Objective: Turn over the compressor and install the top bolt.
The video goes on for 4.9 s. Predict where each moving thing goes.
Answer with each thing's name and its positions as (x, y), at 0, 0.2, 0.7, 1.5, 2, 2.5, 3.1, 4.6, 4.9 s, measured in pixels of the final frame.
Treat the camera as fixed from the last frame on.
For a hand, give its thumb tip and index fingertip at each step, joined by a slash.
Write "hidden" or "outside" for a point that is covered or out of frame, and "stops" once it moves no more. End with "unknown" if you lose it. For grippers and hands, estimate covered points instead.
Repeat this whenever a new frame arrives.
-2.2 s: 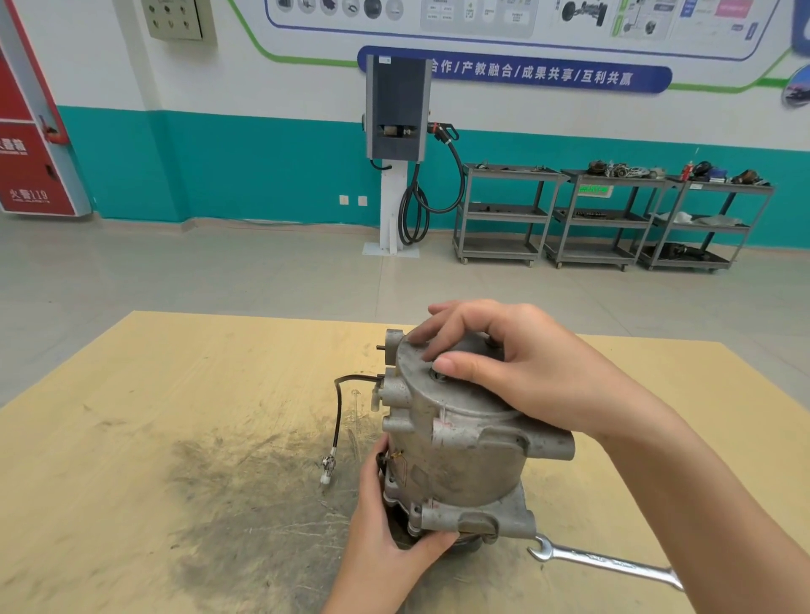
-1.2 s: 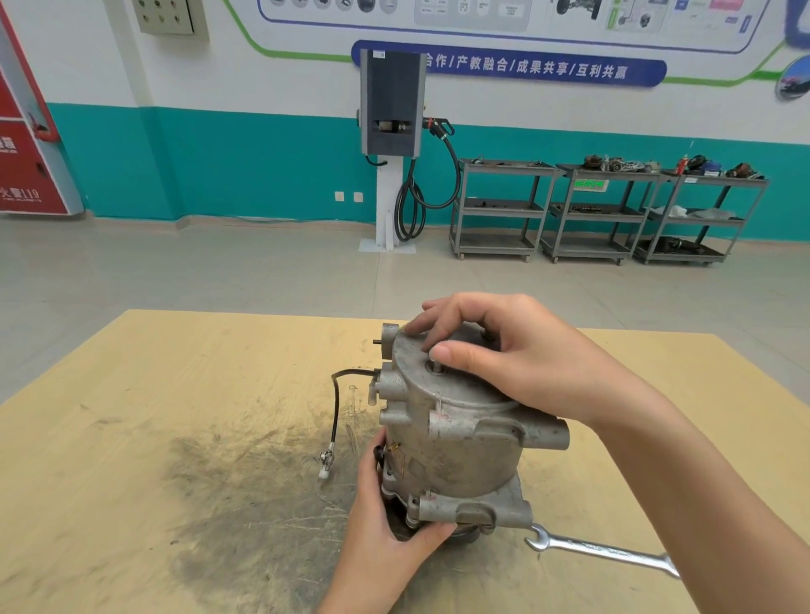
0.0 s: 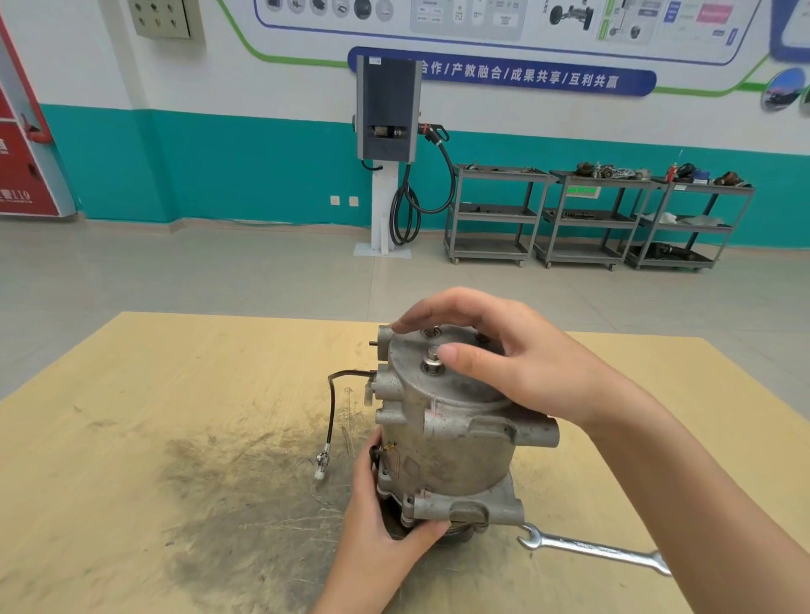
right hand: (435, 347)/(404, 327) (422, 349)/(414, 360) (421, 349)/(409, 351) (422, 349)/(410, 352) (422, 349)/(410, 354) (421, 348)/(409, 354) (400, 362)/(426, 365) (415, 362)/(415, 352) (406, 366)/(439, 360)

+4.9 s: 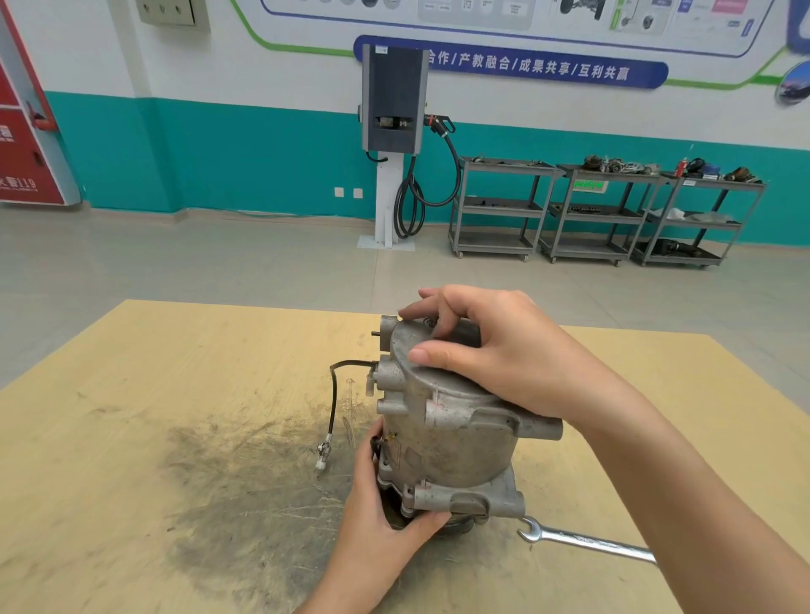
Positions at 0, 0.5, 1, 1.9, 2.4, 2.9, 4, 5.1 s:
right hand: (408, 356)/(441, 351) (413, 352)/(430, 348) (411, 356)/(425, 348) (417, 338)/(419, 344) (415, 347)/(425, 348) (434, 328)/(413, 316) (413, 302)/(434, 299) (424, 303)/(434, 306)

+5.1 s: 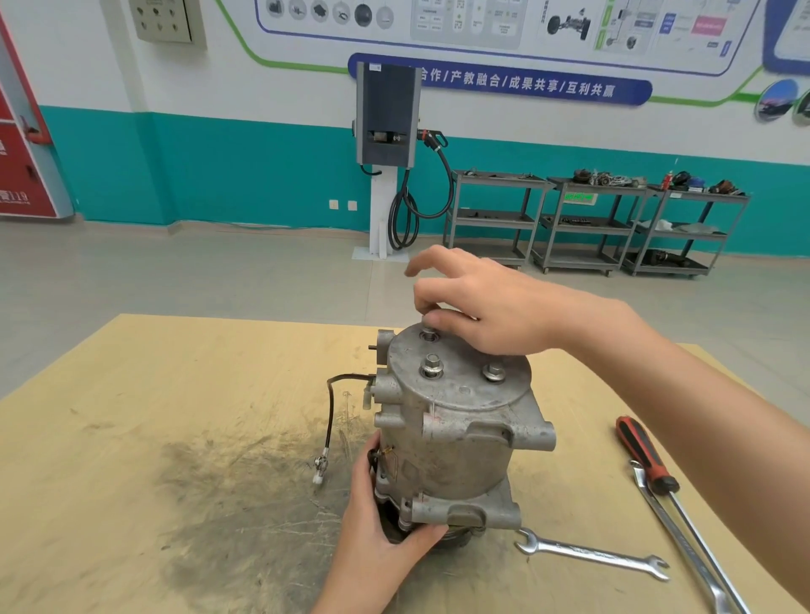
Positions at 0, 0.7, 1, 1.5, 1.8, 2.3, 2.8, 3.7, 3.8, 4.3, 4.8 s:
right hand: (421, 316)/(430, 319) (393, 314)/(417, 324) (408, 317)/(428, 323) (408, 317)/(429, 325) (409, 327)/(431, 323) (410, 318)/(429, 325) (399, 320)/(428, 329) (403, 322)/(431, 330) (393, 319)/(427, 333) (385, 323)/(429, 327) (388, 323)/(445, 332)

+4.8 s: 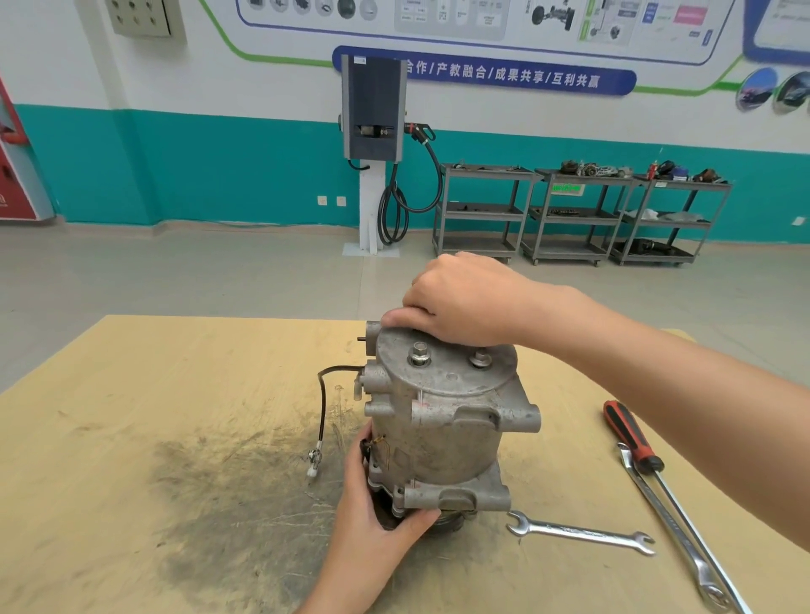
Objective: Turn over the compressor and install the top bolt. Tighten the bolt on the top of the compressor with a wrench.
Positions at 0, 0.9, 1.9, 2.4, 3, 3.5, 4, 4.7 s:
open-end wrench: (581, 533) (581, 533) (600, 443) (499, 260) (446, 268) (476, 284) (488, 314) (593, 537)
right hand: (376, 314)/(433, 322) (375, 308)/(441, 315) (596, 446)/(602, 450) (497, 256)/(485, 263) (441, 263)/(437, 270) (476, 278)/(471, 286) (454, 307)/(468, 318) (603, 517)/(566, 519)

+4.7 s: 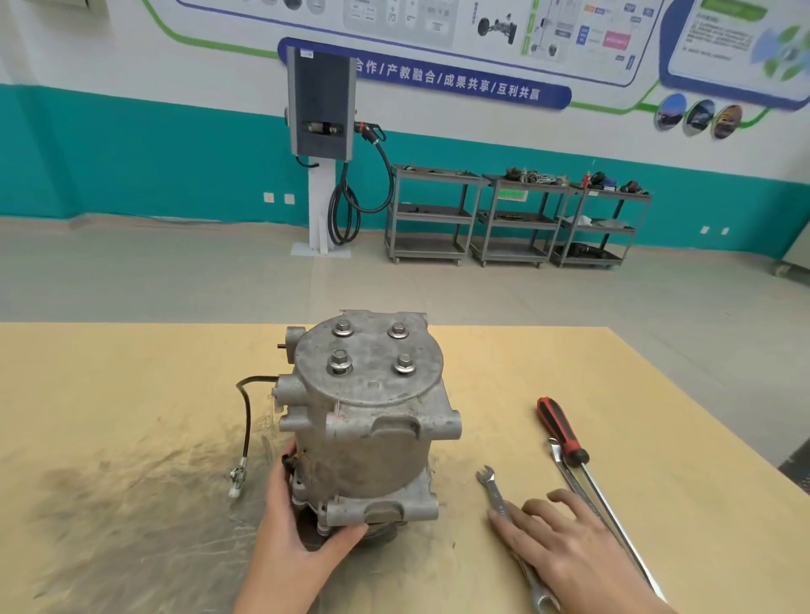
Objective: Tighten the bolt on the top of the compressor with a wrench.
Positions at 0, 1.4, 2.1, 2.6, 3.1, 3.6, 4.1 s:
open-end wrench: (516, 538) (486, 519) stops
offset ring wrench: (590, 503) (530, 348) (450, 301) (449, 310) (449, 319) (448, 314) (445, 312)
left hand: (362, 535)/(310, 436) (372, 532)/(309, 434) stops
right hand: (529, 515)/(498, 518) (544, 359)/(511, 346) (467, 312)/(442, 312) (470, 315)/(433, 313) (470, 319)/(431, 319) (473, 314)/(436, 318) (459, 299)/(426, 305)

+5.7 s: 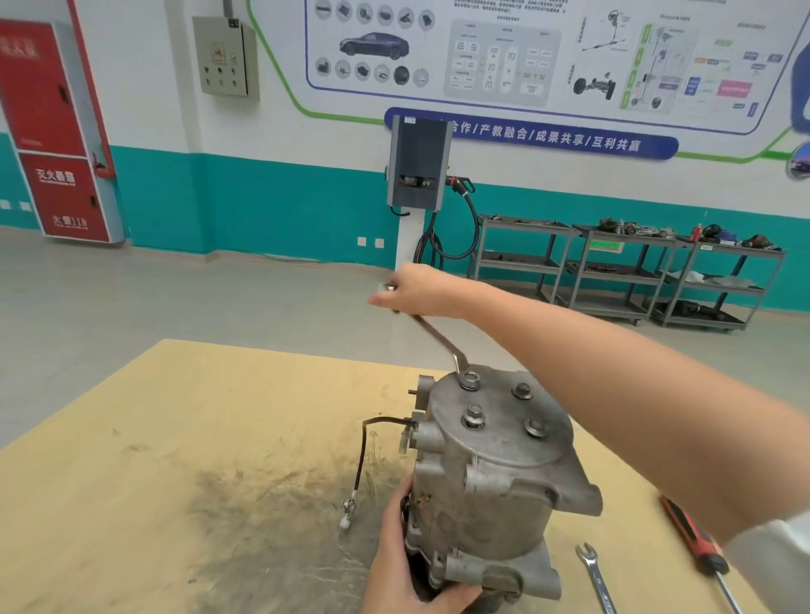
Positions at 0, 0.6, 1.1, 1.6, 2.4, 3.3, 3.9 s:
offset ring wrench: (424, 324) (579, 391) (492, 352) (436, 328) (597, 400) (581, 400) (587, 408)
left hand: (461, 577)/(423, 497) (488, 591)/(415, 474) unknown
right hand: (367, 295)/(393, 310) (657, 361)/(675, 419) unknown

